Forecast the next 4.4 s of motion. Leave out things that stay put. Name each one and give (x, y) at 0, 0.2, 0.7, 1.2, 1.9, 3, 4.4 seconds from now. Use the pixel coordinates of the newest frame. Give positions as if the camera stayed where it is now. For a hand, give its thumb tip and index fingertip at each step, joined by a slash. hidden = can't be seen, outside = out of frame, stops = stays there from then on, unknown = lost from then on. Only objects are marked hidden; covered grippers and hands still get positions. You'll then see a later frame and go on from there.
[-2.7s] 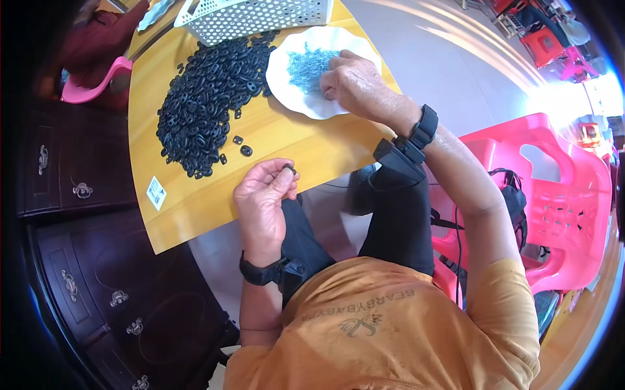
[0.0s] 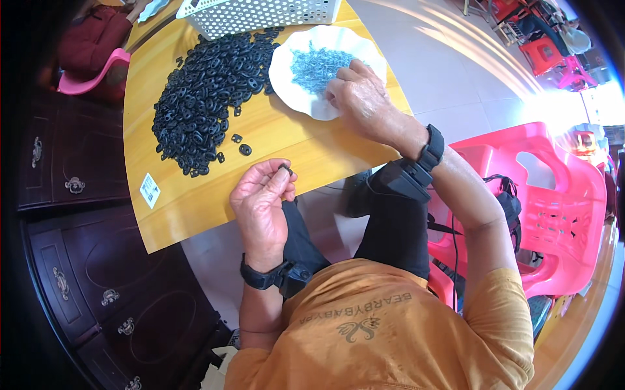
small black plastic slotted insert: hidden (283, 169) (286, 165) (295, 162) (298, 167) (294, 166) (265, 154)
right hand: (340, 99)/(335, 96) (346, 111)/(342, 108) (347, 122)/(337, 116) (315, 165)/(315, 158) (315, 171)/(315, 164) (311, 168)/(313, 163) (311, 164)/(307, 156)

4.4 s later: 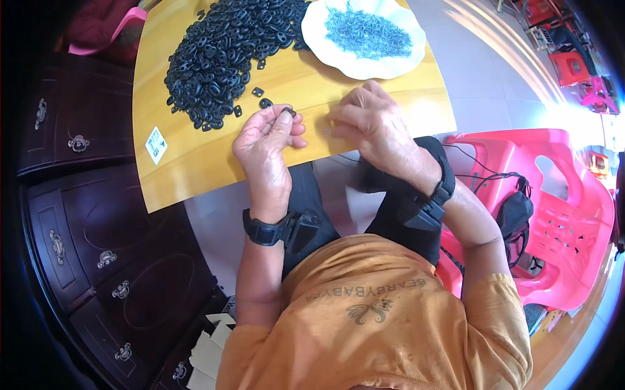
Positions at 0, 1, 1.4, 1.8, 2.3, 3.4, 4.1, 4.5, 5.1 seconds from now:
small black plastic slotted insert: (289, 111) (306, 132) (308, 133) (310, 136) (308, 139) (249, 137) (267, 130) stops
black oval plastic buckle shell: (266, 103) (266, 103) (266, 103) (266, 103) (266, 103) (266, 101) (306, 109) stops
tiny metal spring: hidden (316, 129) (318, 130) (318, 132) hidden (251, 131) (270, 122) stops
left hand: (287, 112)/(288, 108) (303, 134)/(306, 125) (310, 136)/(311, 128) (312, 138)/(310, 130) (308, 145)/(304, 138) (243, 138)/(251, 133) (263, 131)/(269, 126) stops
right hand: (337, 128)/(335, 118) (319, 129)/(322, 118) (321, 130)/(323, 114) (322, 132)/(325, 121) (319, 136)/(324, 126) (276, 106)/(278, 98) (302, 124)/(291, 103) (307, 107)/(290, 108) (307, 109)/(295, 99)

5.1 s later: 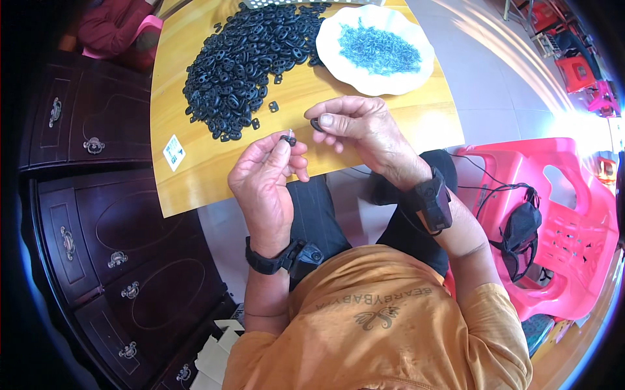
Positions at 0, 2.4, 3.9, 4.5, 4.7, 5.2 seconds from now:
small black plastic slotted insert: (288, 140) (307, 145) (309, 145) (310, 147) (310, 149) (311, 154)
black oval plastic buckle shell: (316, 125) (311, 131) (308, 136) (308, 138) (307, 141) (309, 146)
tiny metal spring: (290, 133) (310, 140) hidden hidden hidden hidden
left hand: (282, 142)/(287, 135) (301, 146)/(306, 140) (306, 145)/(298, 128) (305, 150)/(296, 133) (305, 151)/(295, 135) (305, 157)/(295, 139)
right hand: (323, 124)/(311, 114) (320, 132)/(311, 122) (316, 157)/(308, 129) (315, 156)/(308, 130) (316, 159)/(308, 130) (319, 165)/(309, 137)

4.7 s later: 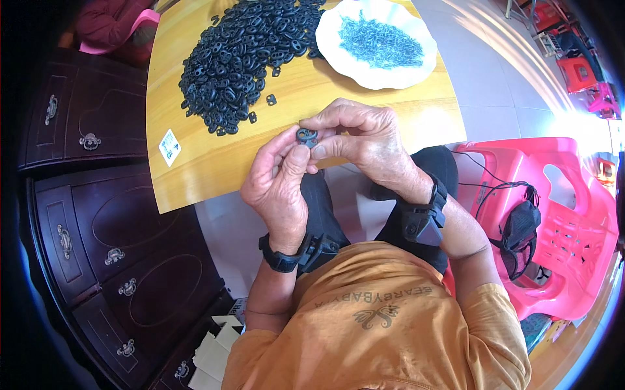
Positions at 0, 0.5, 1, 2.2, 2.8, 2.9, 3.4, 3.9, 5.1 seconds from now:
small black plastic slotted insert: (309, 143) (310, 148) (310, 154) (308, 159) hidden hidden hidden hidden hidden
black oval plastic buckle shell: (306, 136) (307, 140) (307, 147) (306, 153) (307, 142) (304, 135) outside hidden hidden
small black plastic slotted insert: (270, 99) (270, 99) (270, 99) (270, 99) (270, 99) (270, 99) (270, 99) hidden (325, 124)
left hand: (303, 146)/(293, 129) (303, 152)/(293, 133) (306, 160)/(293, 143) (305, 166)/(291, 151) (304, 153)/(291, 141) (300, 145)/(291, 133) (261, 134)/(255, 120) (272, 104)/(276, 94) (325, 129)/(321, 114)
right hand: (315, 154)/(306, 124) (318, 160)/(307, 131) (318, 161)/(309, 138) (317, 166)/(306, 144) (314, 154)/(308, 134) (316, 151)/(309, 130) outside outside (357, 110)/(358, 105)

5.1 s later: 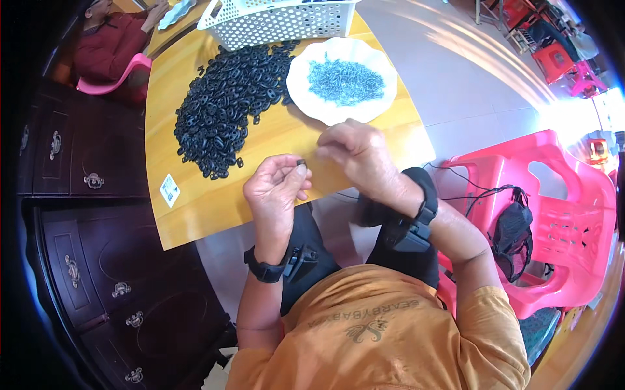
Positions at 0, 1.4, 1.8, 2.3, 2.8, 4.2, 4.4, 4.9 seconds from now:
small black plastic slotted insert: (301, 163) (303, 155) (302, 158) (306, 160) (306, 163) (235, 191) (228, 190) (236, 180)
tiny metal spring: hidden hidden (309, 152) (310, 154) hidden (237, 185) (230, 184) (239, 173)
left hand: (301, 167)/(298, 154) (302, 156)/(304, 150) (301, 160)/(305, 153) (306, 162)/(307, 155) (306, 165)/(307, 158) (236, 193)/(238, 185) (228, 191)/(230, 185) (236, 183)/(238, 174)
right hand: (327, 147)/(328, 142) (331, 110)/(331, 115) (315, 146)/(314, 143) (315, 150)/(314, 147) (315, 156)/(315, 154) (249, 153)/(253, 148) (237, 162)/(238, 152) (259, 158)/(257, 147)

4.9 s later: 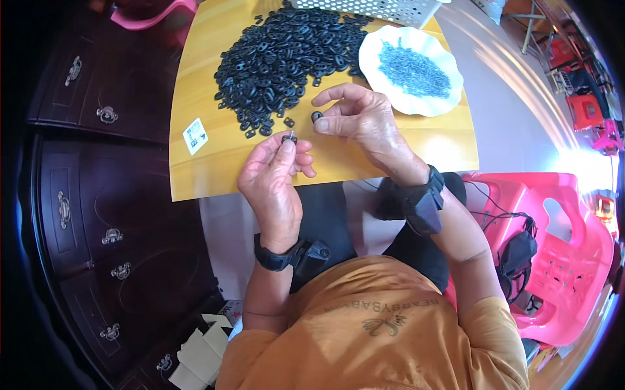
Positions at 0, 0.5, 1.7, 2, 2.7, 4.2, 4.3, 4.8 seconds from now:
small black plastic slotted insert: (289, 139) (324, 142) (338, 152) (338, 152) (340, 150) (343, 155) (342, 155) (349, 158)
tiny metal spring: (292, 133) (329, 136) (342, 147) (342, 148) hidden hidden hidden hidden
black oval plastic buckle shell: (317, 117) (343, 129) (347, 137) (346, 139) (345, 140) (343, 145) (343, 146) (350, 149)
left hand: (287, 142)/(289, 134) (323, 144)/(323, 135) (337, 153)/(340, 147) (335, 152)/(339, 148) (339, 153)/(338, 146) (332, 154)/(333, 139) (332, 154)/(333, 138) (346, 161)/(338, 140)
right hand: (319, 123)/(318, 110) (347, 141)/(341, 117) (354, 143)/(343, 128) (353, 145)/(342, 130) (354, 148)/(345, 131) (346, 161)/(347, 138) (347, 163)/(346, 140) (354, 166)/(353, 139)

